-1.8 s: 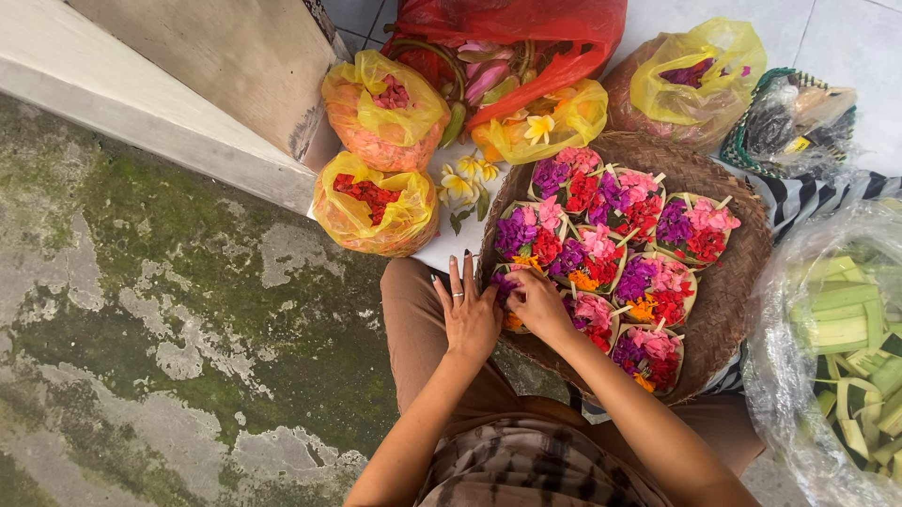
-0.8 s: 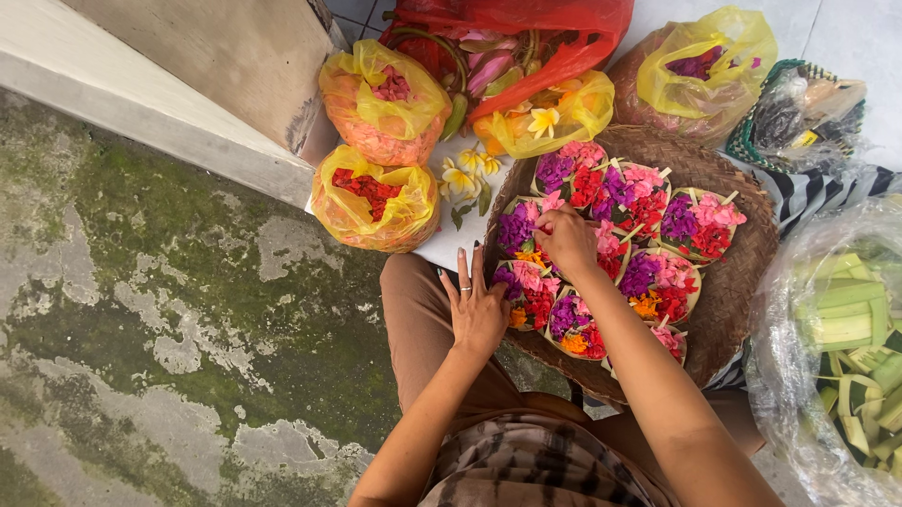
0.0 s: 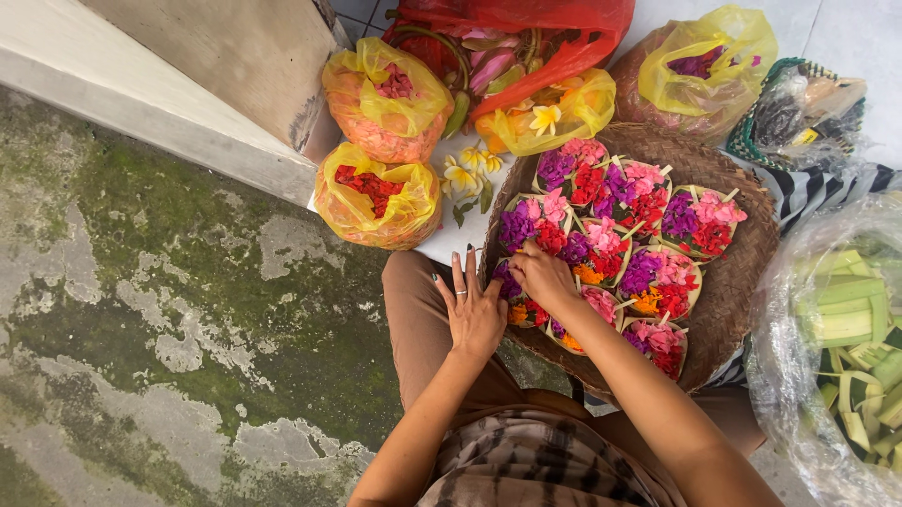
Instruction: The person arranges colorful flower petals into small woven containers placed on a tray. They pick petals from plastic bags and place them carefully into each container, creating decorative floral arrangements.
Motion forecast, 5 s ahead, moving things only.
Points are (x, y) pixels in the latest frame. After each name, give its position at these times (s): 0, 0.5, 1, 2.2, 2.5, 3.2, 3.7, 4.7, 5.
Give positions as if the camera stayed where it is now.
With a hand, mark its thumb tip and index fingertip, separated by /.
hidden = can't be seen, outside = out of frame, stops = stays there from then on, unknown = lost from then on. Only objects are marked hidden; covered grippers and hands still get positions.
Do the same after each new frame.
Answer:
orange marigold flower: hidden hidden hidden (533, 110) (551, 100) (564, 275) (573, 288) (576, 282) (584, 301)
left hand: (499, 303)/(498, 282) (533, 284)/(532, 270) (542, 245)/(542, 222) (537, 251)/(538, 227) (529, 240)/(534, 227) (569, 290)/(560, 265) (562, 296)/(563, 282) (569, 293)/(567, 275) (582, 308)/(580, 291)
right hand: (516, 271)/(516, 264) (601, 213)/(593, 202) (534, 126)/(527, 124) (542, 107)/(554, 109) (578, 105)/(583, 100) (584, 292)/(581, 276) (619, 296)/(614, 281) (596, 299)/(591, 270) (606, 309)/(604, 295)

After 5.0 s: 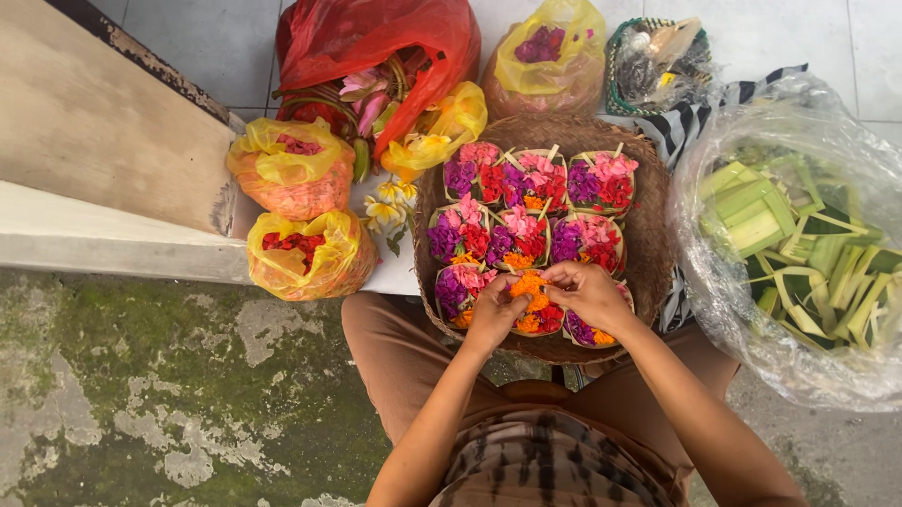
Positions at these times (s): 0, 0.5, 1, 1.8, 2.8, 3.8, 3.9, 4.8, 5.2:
orange marigold flower: (528, 289) (509, 277) (515, 279) (526, 278) (520, 276) (490, 265) (470, 261) (465, 265) (501, 256)
tuft of orange marigold petals: hidden (604, 222) (594, 209) (603, 204) stops
tuft of orange marigold petals: hidden hidden hidden hidden hidden (517, 258) (521, 242) (483, 193) (480, 192)
left hand: (529, 296)/(524, 281) (503, 281)/(502, 269) (512, 286)/(508, 275) (528, 282)/(521, 274) (524, 277)/(513, 269) (479, 261)/(483, 263) (459, 258)/(468, 254) (452, 261)/(451, 262) (491, 252)/(493, 248)
right hand: (547, 290)/(543, 277) (612, 231)/(609, 223) (601, 216)/(600, 210) (633, 179)/(625, 172) (601, 189)/(595, 179) (521, 254)/(517, 251) (519, 237)/(513, 235) (493, 192)/(488, 183) (501, 243)/(493, 238)

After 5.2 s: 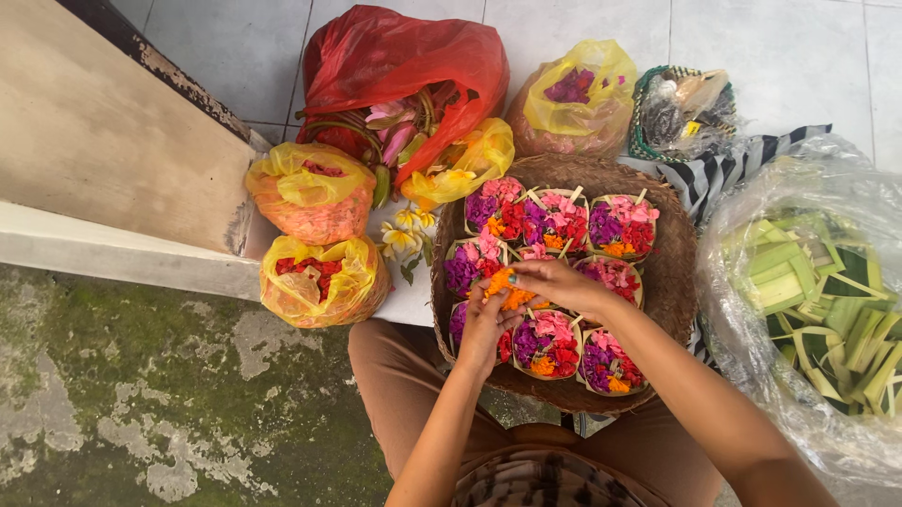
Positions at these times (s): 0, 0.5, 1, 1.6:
orange marigold flower: (507, 289) (518, 259) (462, 162) (468, 154)
left hand: (502, 290)/(503, 284) (496, 287)/(499, 273) (469, 308)/(476, 294) (458, 331)/(471, 323)
right hand: (513, 282)/(503, 274) (527, 254)/(521, 247) (455, 162)/(451, 147) (422, 246)/(410, 233)

